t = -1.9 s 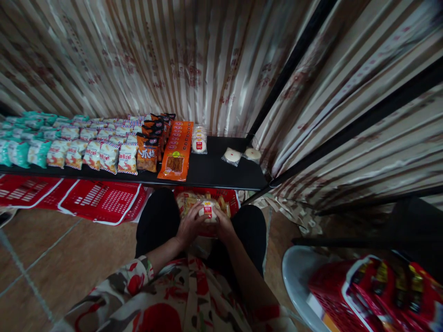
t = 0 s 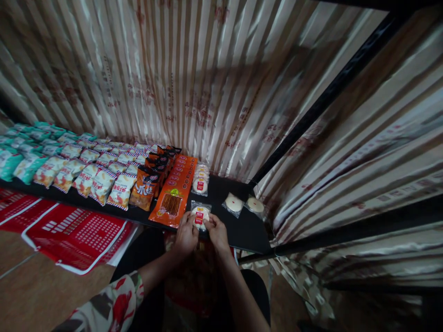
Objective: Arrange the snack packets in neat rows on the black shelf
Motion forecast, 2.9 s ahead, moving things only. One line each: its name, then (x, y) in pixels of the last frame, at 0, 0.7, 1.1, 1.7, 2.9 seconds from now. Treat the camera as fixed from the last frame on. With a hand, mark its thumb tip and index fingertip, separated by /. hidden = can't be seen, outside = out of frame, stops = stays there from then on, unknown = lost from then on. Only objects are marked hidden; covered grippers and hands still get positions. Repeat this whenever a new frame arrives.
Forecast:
round white pastry packet with red label: (200, 217) (200, 206) (200, 199) (199, 192) (199, 190)
left hand: (193, 228)/(197, 216) (198, 226)/(197, 208) (199, 221)/(200, 204) (200, 214)/(202, 197) (201, 211)/(201, 195)
right hand: (205, 219)/(204, 215) (205, 208)/(205, 204) (205, 201)/(204, 197) (204, 195)/(204, 191) (205, 193)/(207, 189)

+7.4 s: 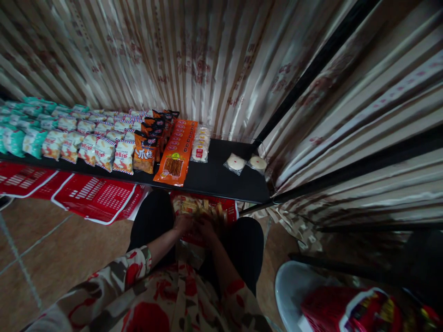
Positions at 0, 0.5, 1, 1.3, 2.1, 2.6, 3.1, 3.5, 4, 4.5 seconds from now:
round white pastry packet with red label: hidden (197, 218) (200, 213) (198, 208) (195, 207) (193, 207) (193, 207) (193, 201) (192, 195) (193, 193)

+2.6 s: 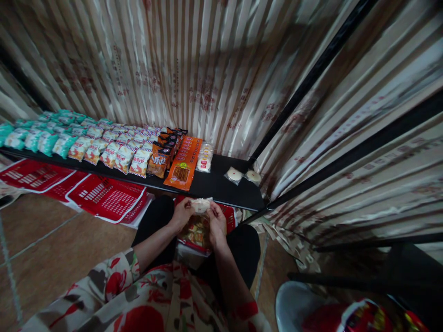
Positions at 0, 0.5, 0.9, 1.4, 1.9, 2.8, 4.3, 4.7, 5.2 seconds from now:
round white pastry packet with red label: (200, 206) (201, 205) (201, 199) (200, 195) (200, 194) (206, 187) (204, 173) stops
left hand: (193, 210)/(195, 205) (190, 209)/(196, 204) (191, 205)/(199, 200) (193, 198)/(198, 197) (195, 197)/(197, 196) (197, 194)/(203, 187) (204, 188)/(206, 177) (205, 185)/(205, 174) (204, 184)/(204, 174)
right hand: (207, 209)/(209, 202) (208, 207)/(209, 202) (208, 202)/(210, 197) (206, 199)/(205, 193) (206, 192)/(208, 187) (211, 187)/(212, 185) (210, 174)/(209, 172) (209, 171)/(209, 169) (210, 169)/(210, 168)

